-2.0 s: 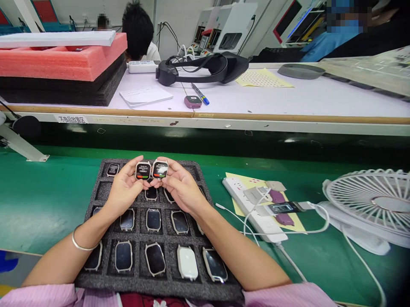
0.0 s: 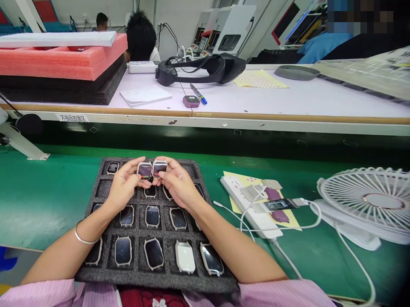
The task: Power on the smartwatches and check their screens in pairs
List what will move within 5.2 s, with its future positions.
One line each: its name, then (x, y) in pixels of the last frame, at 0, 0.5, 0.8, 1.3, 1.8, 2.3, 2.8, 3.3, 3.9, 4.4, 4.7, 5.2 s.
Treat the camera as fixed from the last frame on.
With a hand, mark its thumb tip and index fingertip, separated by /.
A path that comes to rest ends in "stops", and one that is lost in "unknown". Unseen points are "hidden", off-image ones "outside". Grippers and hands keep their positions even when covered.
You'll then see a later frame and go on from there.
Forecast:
silver-cased smartwatch: (145, 170) (135, 135) (129, 94) (132, 53) (138, 171) (141, 172) (141, 172) (141, 170) (142, 171) (142, 170) (142, 171) (137, 171)
silver-cased smartwatch: (160, 169) (158, 136) (164, 89) hidden (158, 174) (157, 172) (156, 171) (156, 167) stops
left hand: (143, 176)/(145, 158) (134, 145)/(134, 115) (138, 113)/(132, 64) (162, 80)/(137, 5) (145, 178)/(140, 152) (146, 177)/(142, 159) (143, 175)/(142, 161) (144, 173)/(140, 161) (139, 168)/(141, 161) (139, 168)/(141, 161) (140, 168)/(142, 161) (145, 181)/(138, 161)
right hand: (157, 172)/(157, 160) (164, 123)/(153, 121) (164, 110)/(156, 71) (180, 78)/(175, 24) (159, 181)/(153, 157) (156, 177)/(152, 162) (155, 178)/(152, 163) (156, 178)/(154, 162) (156, 176)/(154, 162) (155, 176)/(154, 163) (153, 174)/(153, 164) (160, 176)/(156, 160)

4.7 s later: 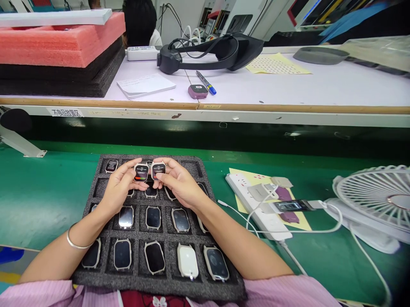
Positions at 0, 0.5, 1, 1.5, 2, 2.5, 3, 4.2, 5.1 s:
silver-cased smartwatch: (142, 171) (135, 171) (105, 189) stops
silver-cased smartwatch: (159, 171) (160, 169) (191, 169) stops
silver-cased smartwatch: (125, 189) (125, 189) (125, 189) (128, 186) (133, 172) (135, 173) (134, 176) stops
silver-cased smartwatch: (151, 191) (151, 191) (151, 191) (149, 189) (147, 191) (147, 178) (149, 178) stops
left hand: (139, 168)/(142, 160) (144, 182)/(137, 159) (105, 195)/(107, 178) (133, 187)/(120, 183) (140, 173)/(132, 169) (146, 177)/(140, 168) (142, 178)/(138, 167) stops
right hand: (154, 175)/(154, 162) (161, 176)/(156, 159) (188, 175)/(185, 162) (145, 189)/(153, 182) (145, 192)/(146, 189) (145, 183)/(143, 171) (149, 182)/(144, 169) (153, 183)/(144, 167) (155, 181)/(145, 167)

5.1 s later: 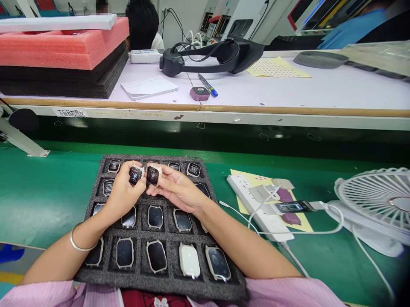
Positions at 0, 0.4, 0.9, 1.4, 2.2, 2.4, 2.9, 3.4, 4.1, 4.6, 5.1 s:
silver-cased smartwatch: (135, 175) (134, 175) (135, 175) (134, 173) (144, 171) (143, 172) (144, 173) stops
silver-cased smartwatch: (153, 175) (154, 174) (154, 176) (154, 174) (161, 171) stops
right hand: (158, 180)/(148, 166) (159, 180)/(149, 165) (159, 181)/(149, 167) (158, 180)/(149, 165) (159, 176)/(158, 162) (159, 177)/(157, 164) stops

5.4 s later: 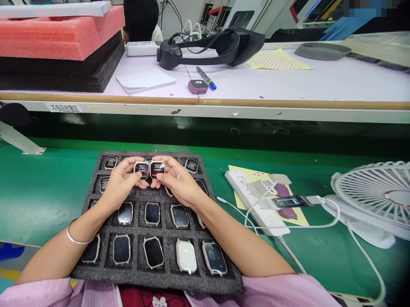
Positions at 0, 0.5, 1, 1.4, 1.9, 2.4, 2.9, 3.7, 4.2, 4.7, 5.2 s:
silver-cased smartwatch: (142, 170) outside (125, 159) (135, 166) (137, 165) (139, 164) (140, 165) (141, 166) (139, 166) (139, 166) (142, 168)
silver-cased smartwatch: (158, 169) (153, 168) outside (160, 164) stops
right hand: (154, 176)/(153, 160) (148, 182)/(148, 158) outside/(145, 296) (162, 161)/(159, 154) (162, 158)/(156, 154) (159, 169)/(158, 155) (158, 169)/(157, 156) (159, 175)/(156, 156) (159, 176)/(155, 156) (155, 175)/(154, 156) (155, 173)/(155, 158)

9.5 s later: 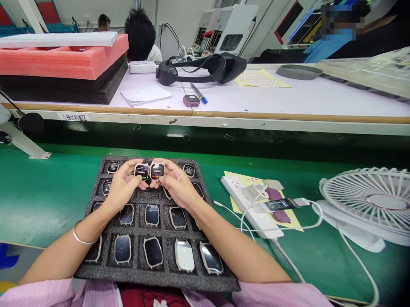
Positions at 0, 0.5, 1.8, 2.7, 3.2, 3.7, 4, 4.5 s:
silver-cased smartwatch: (142, 171) (143, 176) (126, 187) hidden hidden hidden hidden hidden
silver-cased smartwatch: (157, 171) (159, 174) hidden (147, 190) stops
silver-cased smartwatch: (167, 193) (167, 193) (174, 192) (132, 169) (135, 172) stops
silver-cased smartwatch: (198, 190) (198, 190) (193, 192) (146, 174) (150, 171) stops
left hand: (144, 177)/(142, 161) (147, 174)/(145, 166) (175, 192)/(170, 186) (140, 171)/(140, 164) (143, 178)/(141, 165) stops
right hand: (158, 180)/(154, 162) (154, 172)/(153, 166) (193, 187)/(198, 189) (149, 176)/(145, 166) (154, 177)/(147, 166) stops

